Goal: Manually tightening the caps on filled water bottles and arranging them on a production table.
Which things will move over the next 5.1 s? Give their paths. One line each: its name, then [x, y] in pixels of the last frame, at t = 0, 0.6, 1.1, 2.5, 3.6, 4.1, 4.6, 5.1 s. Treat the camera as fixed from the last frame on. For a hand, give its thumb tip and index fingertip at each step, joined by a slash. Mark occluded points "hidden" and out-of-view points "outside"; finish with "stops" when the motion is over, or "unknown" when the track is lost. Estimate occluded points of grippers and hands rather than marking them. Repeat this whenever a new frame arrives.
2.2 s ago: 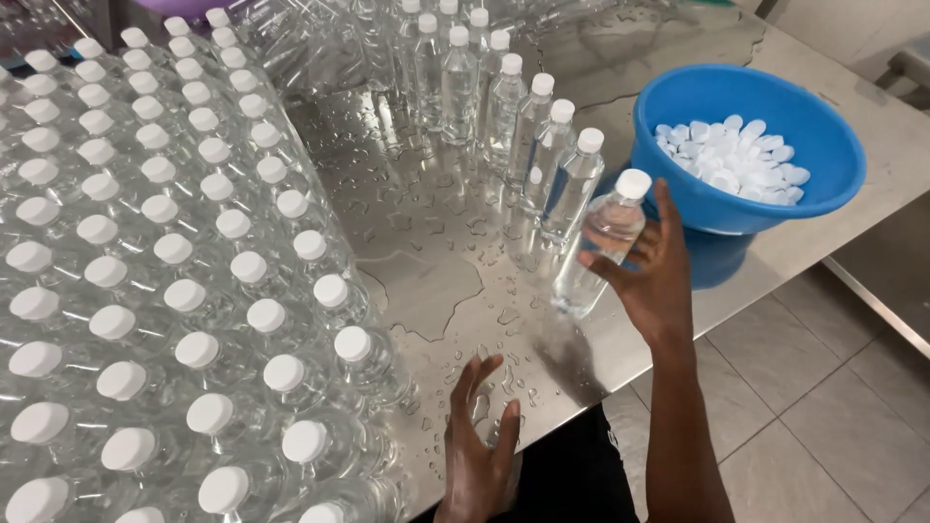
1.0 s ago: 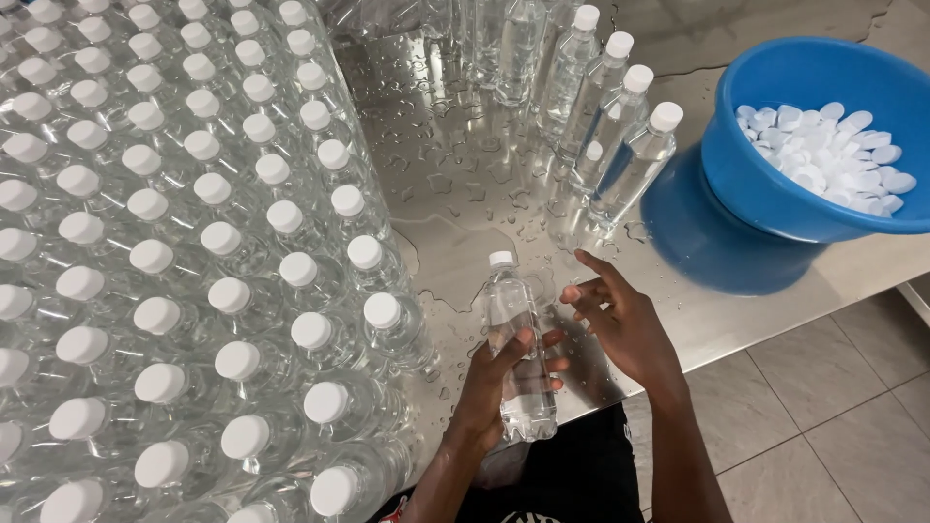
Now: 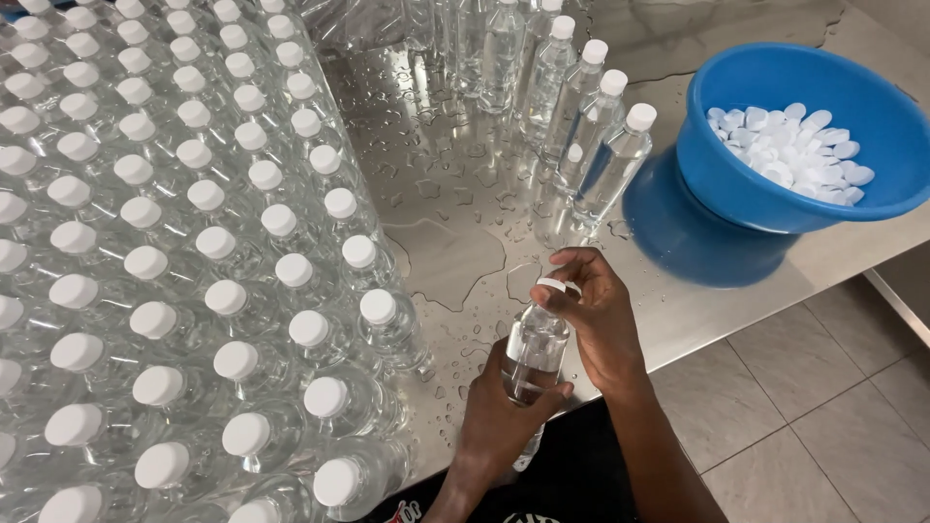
clear water bottle with white cap: [535, 366] [533, 375] [531, 366] [533, 390] [538, 366] [526, 370] [423, 388] [410, 390]
left hand: [571, 387]/[535, 344] [567, 392]/[539, 354] [568, 387]/[527, 345] [565, 397]/[552, 371] [565, 397]/[508, 341] [548, 384]/[475, 340] [505, 459]/[461, 489] [504, 454]/[472, 459]
right hand: [537, 294]/[553, 263] [552, 292]/[547, 267] [553, 293]/[563, 270] [550, 293]/[527, 280] [561, 300]/[547, 276] [522, 414]/[518, 313] [426, 424]/[425, 326] [466, 367]/[470, 289]

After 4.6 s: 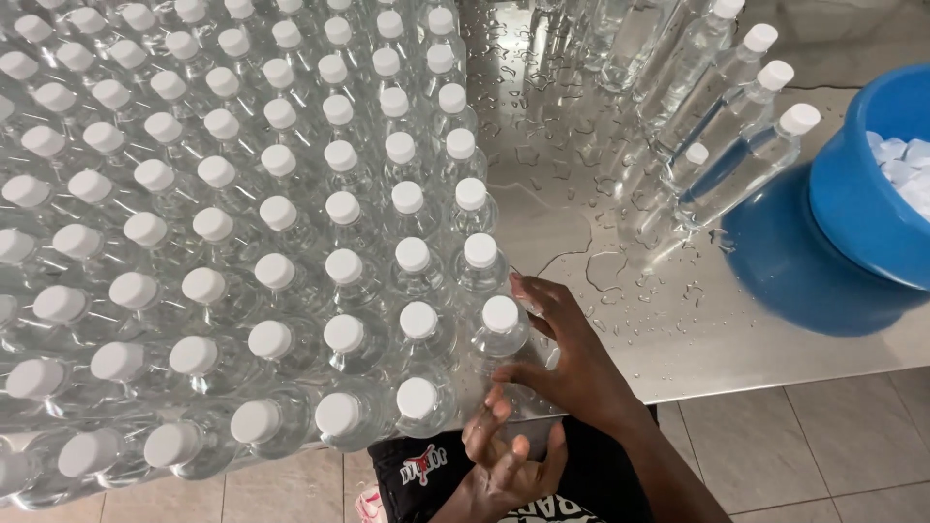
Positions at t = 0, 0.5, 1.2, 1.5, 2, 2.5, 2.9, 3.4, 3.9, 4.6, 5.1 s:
clear water bottle with white cap: [741, 171] [741, 171] [686, 253] [590, 317] [581, 322] [592, 330] [611, 358] [582, 340] [588, 341] [619, 369] [621, 358]
left hand: [557, 428]/[520, 439] [562, 421]/[539, 414] [643, 370]/[601, 288] [615, 320]/[615, 292] [601, 306]/[601, 296] [620, 328]/[622, 305] [643, 393]/[647, 347] [600, 327]/[614, 321] [607, 343]/[623, 319] [649, 389]/[649, 352] [654, 392]/[629, 337]
right hand: [496, 372]/[515, 280] [544, 329]/[564, 257] [691, 262]/[772, 169] [604, 282]/[641, 206] [676, 274]/[675, 245] [665, 261]/[639, 242] [683, 266]/[628, 234] [674, 247]/[656, 220] [656, 250]/[626, 231] [683, 261]/[635, 234] [674, 272]/[647, 242]

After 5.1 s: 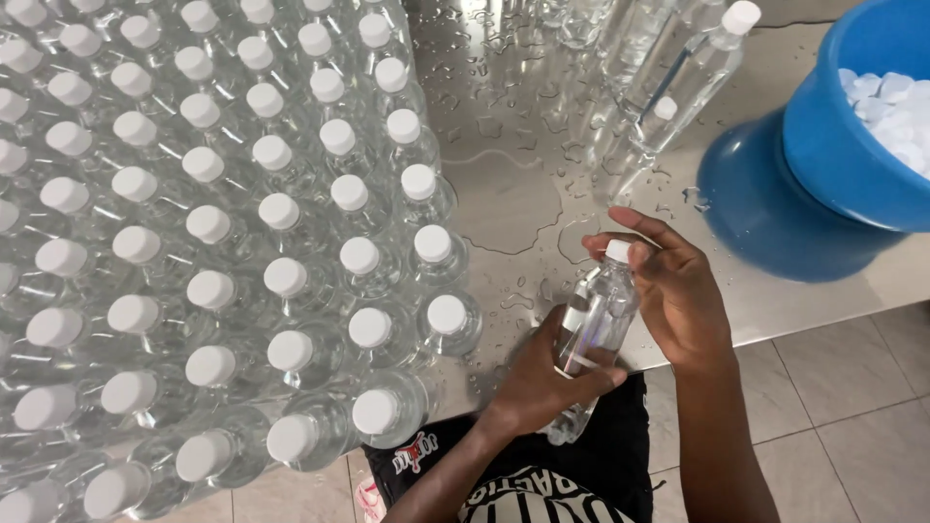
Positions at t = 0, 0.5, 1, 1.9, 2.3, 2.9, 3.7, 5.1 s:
clear water bottle with white cap: [593, 338] [581, 369] [589, 385] [601, 324] [531, 378] [471, 386] stops
left hand: [624, 375]/[599, 316] [584, 381]/[623, 346] [570, 398]/[628, 388] [624, 362]/[559, 288] [568, 461]/[499, 507] [473, 421]/[419, 479] [621, 484]/[638, 454] [751, 519]/[766, 495]
right hand: [636, 248]/[610, 217] [640, 256]/[606, 233] [674, 272]/[620, 237] [635, 345]/[622, 233] [529, 422]/[529, 328] [485, 417]/[485, 362] [833, 506]/[833, 475] [843, 453]/[844, 436]

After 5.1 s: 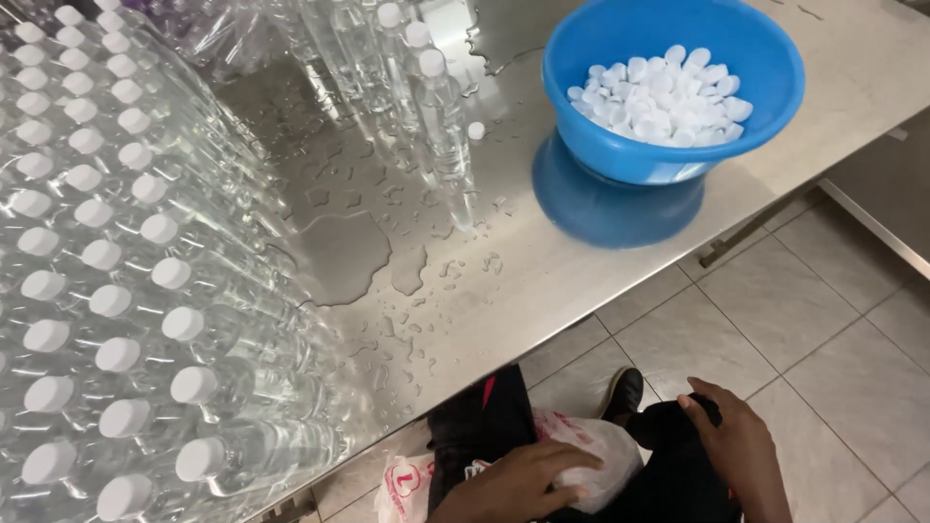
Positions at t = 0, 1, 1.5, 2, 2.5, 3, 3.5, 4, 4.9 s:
clear water bottle with white cap: [443, 119] [443, 119] [443, 119] [443, 119] [443, 119] [436, 210] [409, 295] [416, 290] [430, 279]
small white bottle cap: [477, 131] [477, 131] [489, 107] [505, 78] hidden hidden hidden hidden hidden
left hand: [582, 493]/[602, 464] [437, 449]/[454, 445] [488, 356]/[502, 344] [465, 334]/[476, 311] [443, 379]/[458, 364] [398, 266]/[366, 229] [383, 266]/[400, 256] [388, 266]/[399, 248] [437, 288]/[383, 254]
right hand: [681, 400]/[689, 383] [441, 242]/[442, 220] [491, 133]/[479, 109] [487, 62]/[484, 52] [422, 125]/[466, 52] [402, 203]/[414, 106] [432, 190]/[434, 159] [406, 204]/[402, 200] [373, 200]/[389, 185]

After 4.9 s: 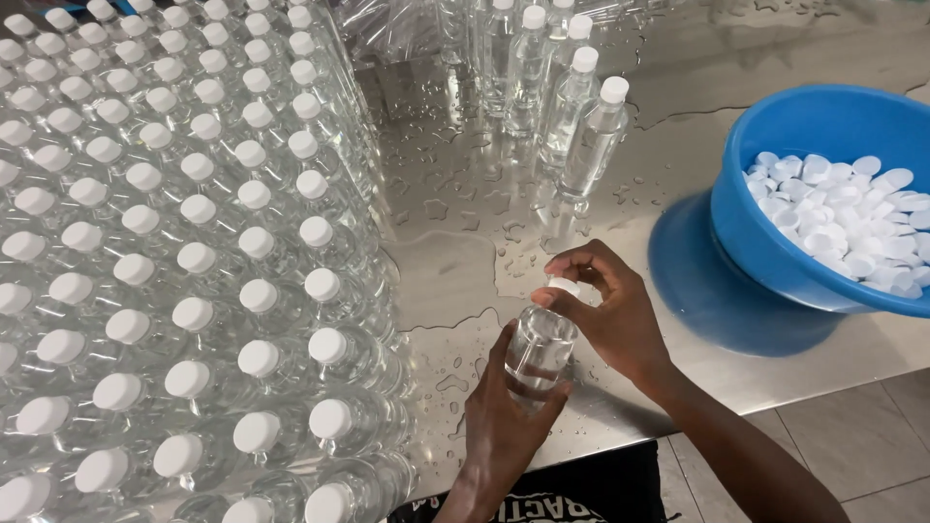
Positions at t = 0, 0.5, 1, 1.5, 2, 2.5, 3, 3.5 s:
clear water bottle with white cap: [539, 353] [541, 356] [549, 368] [556, 386] [565, 425] [570, 386] [550, 432] [568, 348]
left hand: [568, 388]/[511, 326] [577, 397]/[530, 338] [584, 409]/[541, 343] [576, 423]/[561, 370] [569, 451]/[609, 405] [594, 437]/[581, 383] [533, 446]/[612, 427] [581, 392]/[530, 323]
right hand: [541, 291]/[551, 270] [568, 286]/[562, 263] [585, 306]/[572, 277] [585, 301]/[565, 275] [629, 306]/[578, 281] [605, 308]/[577, 290] [616, 317]/[590, 305] [600, 290]/[585, 272]

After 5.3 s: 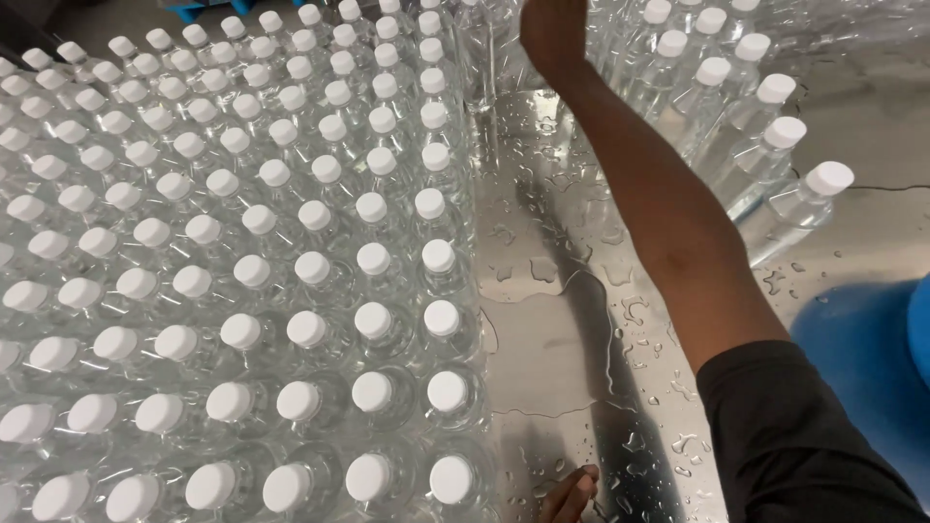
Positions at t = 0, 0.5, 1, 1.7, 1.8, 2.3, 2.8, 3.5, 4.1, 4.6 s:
clear water bottle with white cap: hidden [572, 96] [639, 415] outside outside outside outside outside outside outside
right hand: [494, 45]/outside [573, 91]/[554, 44] [639, 421]/[667, 237] [775, 499]/[782, 411] [773, 496]/[776, 415] [741, 451]/[697, 406] [735, 462]/[714, 425] [733, 475]/[717, 423] [732, 467]/[747, 443] [782, 497]/[738, 454]

